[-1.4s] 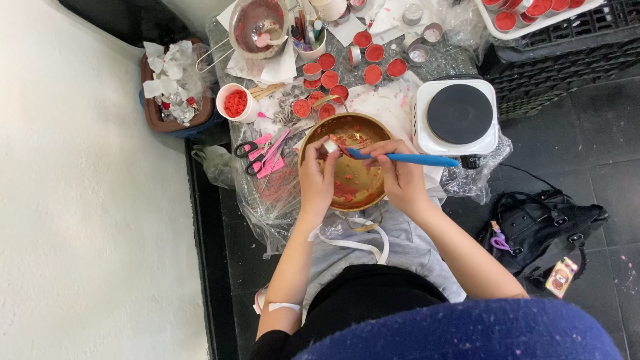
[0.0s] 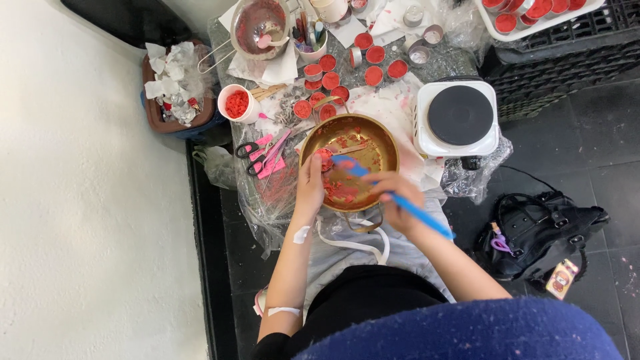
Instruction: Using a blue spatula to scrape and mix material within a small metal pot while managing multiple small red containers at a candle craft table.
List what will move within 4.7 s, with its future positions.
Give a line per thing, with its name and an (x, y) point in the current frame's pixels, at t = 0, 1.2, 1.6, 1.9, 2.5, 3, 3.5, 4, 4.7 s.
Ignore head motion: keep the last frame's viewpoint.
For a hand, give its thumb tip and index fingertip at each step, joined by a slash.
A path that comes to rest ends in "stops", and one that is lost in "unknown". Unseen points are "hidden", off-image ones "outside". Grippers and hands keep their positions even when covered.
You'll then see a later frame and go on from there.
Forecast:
blue spatula: (392, 195) (356, 197) stops
wooden craft stick: (349, 149) (349, 149) (335, 149) (342, 145) (352, 150) (343, 159) (343, 164) (348, 161) (346, 166)
left hand: (316, 156)/(331, 153) (320, 155)/(333, 162) (319, 156)/(333, 164) (304, 153)/(329, 157) (307, 158)/(323, 145) (335, 176)/(320, 154) (335, 176)/(325, 147) (328, 164)/(329, 145) (307, 151)/(326, 152)
right hand: (379, 194)/(376, 189) (361, 195)/(340, 182) (357, 152)/(350, 145) (360, 151)/(353, 139) (366, 162)/(366, 152) (362, 169)/(361, 166) (358, 172)/(355, 167) (365, 170)/(359, 172) (363, 174)/(360, 167)

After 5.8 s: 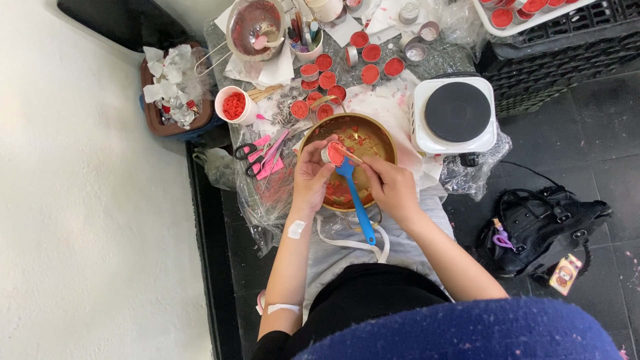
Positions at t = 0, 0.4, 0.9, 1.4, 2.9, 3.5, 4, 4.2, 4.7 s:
wooden craft stick: (350, 156) (353, 157) (351, 168) (355, 155) (360, 155) (350, 161) (347, 173) (347, 173) (358, 160)
tealight tin filled with red wax: (333, 153) (333, 151) (335, 153) (320, 153) (320, 157) (325, 162) (329, 159) (329, 157) (323, 155)
left hand: (334, 166)/(325, 143) (336, 167)/(323, 148) (339, 168)/(330, 160) (325, 166)/(310, 151) (308, 160)/(308, 141) (307, 157)/(325, 149) (325, 166)/(322, 147) (331, 166)/(323, 148) (327, 164)/(321, 155)
right hand: (366, 166)/(364, 159) (369, 168)/(363, 166) (363, 177)/(352, 183) (371, 164)/(368, 159) (374, 163)/(369, 151) (365, 169)/(362, 160) (355, 180)/(346, 182) (358, 181)/(347, 185) (372, 170)/(362, 171)

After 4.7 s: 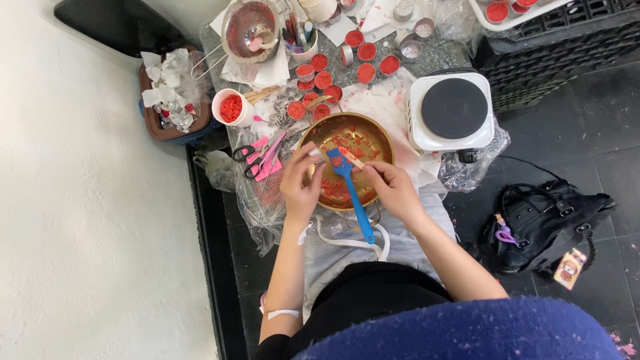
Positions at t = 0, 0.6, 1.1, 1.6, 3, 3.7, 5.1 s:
wooden craft stick: (353, 159) (360, 155) (358, 157) (364, 140) (353, 153) (348, 129) (331, 161)
tealight tin filled with red wax: (318, 155) (310, 163) (319, 157) (318, 162) (305, 140) (307, 74) (293, 95)
left hand: (322, 163)/(315, 155) (292, 158)/(312, 149) (308, 161)/(316, 147) (301, 157)/(327, 151) (313, 152)/(289, 131) (302, 84)/(300, 66) (324, 173)/(318, 146)
right hand: (367, 169)/(357, 170) (373, 164)/(371, 158) (372, 165)/(372, 159) (351, 165)/(360, 148) (360, 162)/(360, 154) (360, 142)/(356, 131) (357, 170)/(335, 153)

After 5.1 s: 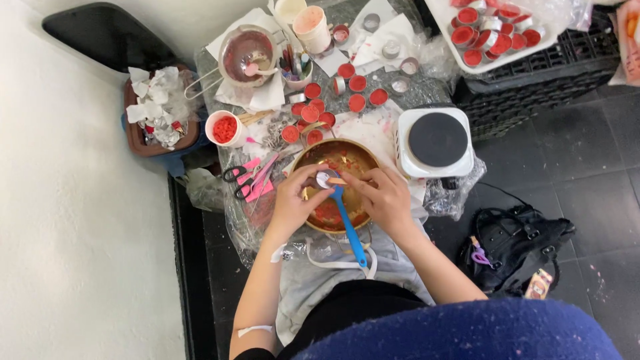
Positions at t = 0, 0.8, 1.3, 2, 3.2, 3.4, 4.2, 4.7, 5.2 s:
blue spatula: (348, 223) (331, 207) (344, 118) (317, 134) (341, 145) (337, 166) (356, 176) (348, 183) (337, 172)
wooden craft stick: (339, 181) (324, 211) hidden hidden (334, 135) hidden hidden hidden hidden
silver tealight tin: (325, 179) (290, 184) (292, 188) (292, 185) stops
left hand: (330, 192)/(324, 166) (299, 189)/(286, 177) stops
right hand: (363, 189)/(344, 173) (338, 213)/(324, 205) (336, 126)/(343, 128) (314, 143)/(317, 144) (338, 154)/(341, 151) (333, 177)/(336, 177) (349, 182)/(358, 186) (335, 191)/(338, 199) (330, 183)/(324, 175)

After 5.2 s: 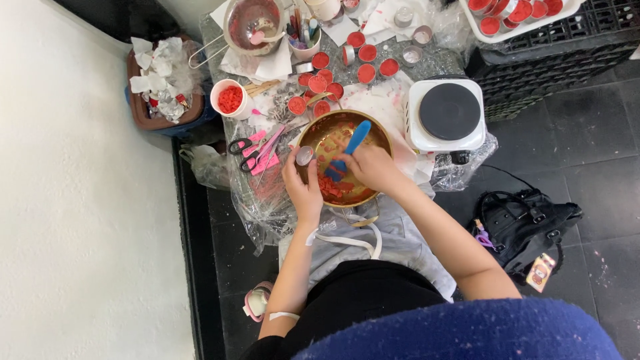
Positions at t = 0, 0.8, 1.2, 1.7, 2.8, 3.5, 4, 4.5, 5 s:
blue spatula: (349, 150) (372, 157) (388, 139) (403, 157) (413, 126) (386, 117) (364, 137) (370, 140) (388, 136)
wooden craft stick: hidden hidden (385, 126) (392, 162) (409, 109) (387, 116) (372, 120) (383, 122) (395, 125)
silver tealight tin: (305, 155) (303, 155) (274, 153) (287, 156) hidden hidden hidden hidden hidden
gold metal pot: (344, 158) (344, 158) (344, 158) (344, 158) (341, 136) (337, 135) (344, 131) stops
left hand: (313, 161)/(297, 149) (310, 162)/(295, 150) (284, 157)/(268, 141) (292, 170)/(272, 153) (295, 148)/(294, 135) (291, 142)/(289, 124) (295, 134)/(294, 116) (297, 135)/(296, 113) (300, 136)/(298, 114)
right hand: (343, 157)/(336, 150) (362, 163)/(358, 160) (378, 141)/(379, 141) (402, 152)/(391, 152) (413, 118)/(408, 120) (373, 116)/(374, 110) (357, 135)/(357, 132) (367, 138)/(363, 141) (385, 134)/(380, 135)

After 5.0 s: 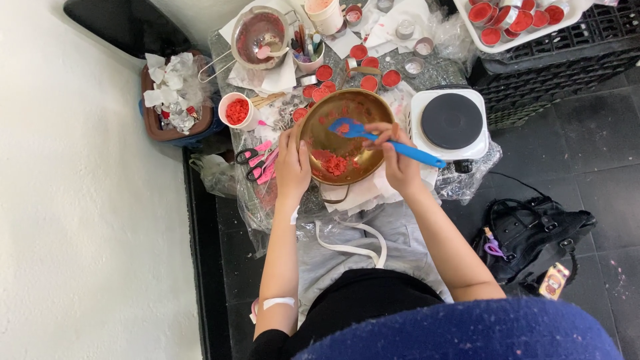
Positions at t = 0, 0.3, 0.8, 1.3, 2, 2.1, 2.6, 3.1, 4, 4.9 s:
blue spatula: (387, 143) (376, 163) (408, 140) (377, 155) (360, 149) (366, 146) (386, 139) (396, 135) (388, 128) (368, 161)
wooden craft stick: (394, 132) (403, 130) (417, 126) (390, 140) (379, 135) (386, 132) (408, 126) (419, 122) (390, 108) hidden
silver tealight tin: hidden hidden hidden hidden hidden hidden hidden (279, 163) (313, 141) (304, 131)
gold metal pot: (346, 137) (345, 136) (344, 134) (323, 132) (330, 131) (329, 133) (340, 139) stops
left hand: (302, 143)/(300, 122) (302, 143)/(300, 123) (302, 142)/(298, 122) (279, 145)/(277, 131) (290, 146)/(282, 128) (289, 146)/(281, 130) (288, 149)/(285, 138) (287, 171)/(275, 146) (323, 149)/(304, 125) (312, 137)/(294, 123)
right hand: (384, 141)/(379, 142) (368, 165)/(370, 160) (395, 137)/(401, 140) (370, 151)/(369, 154) (361, 141)/(356, 144) (368, 138)/(363, 141) (389, 130)/(383, 134) (398, 126)/(391, 130) (373, 129)/(375, 123) (359, 161)/(364, 158)

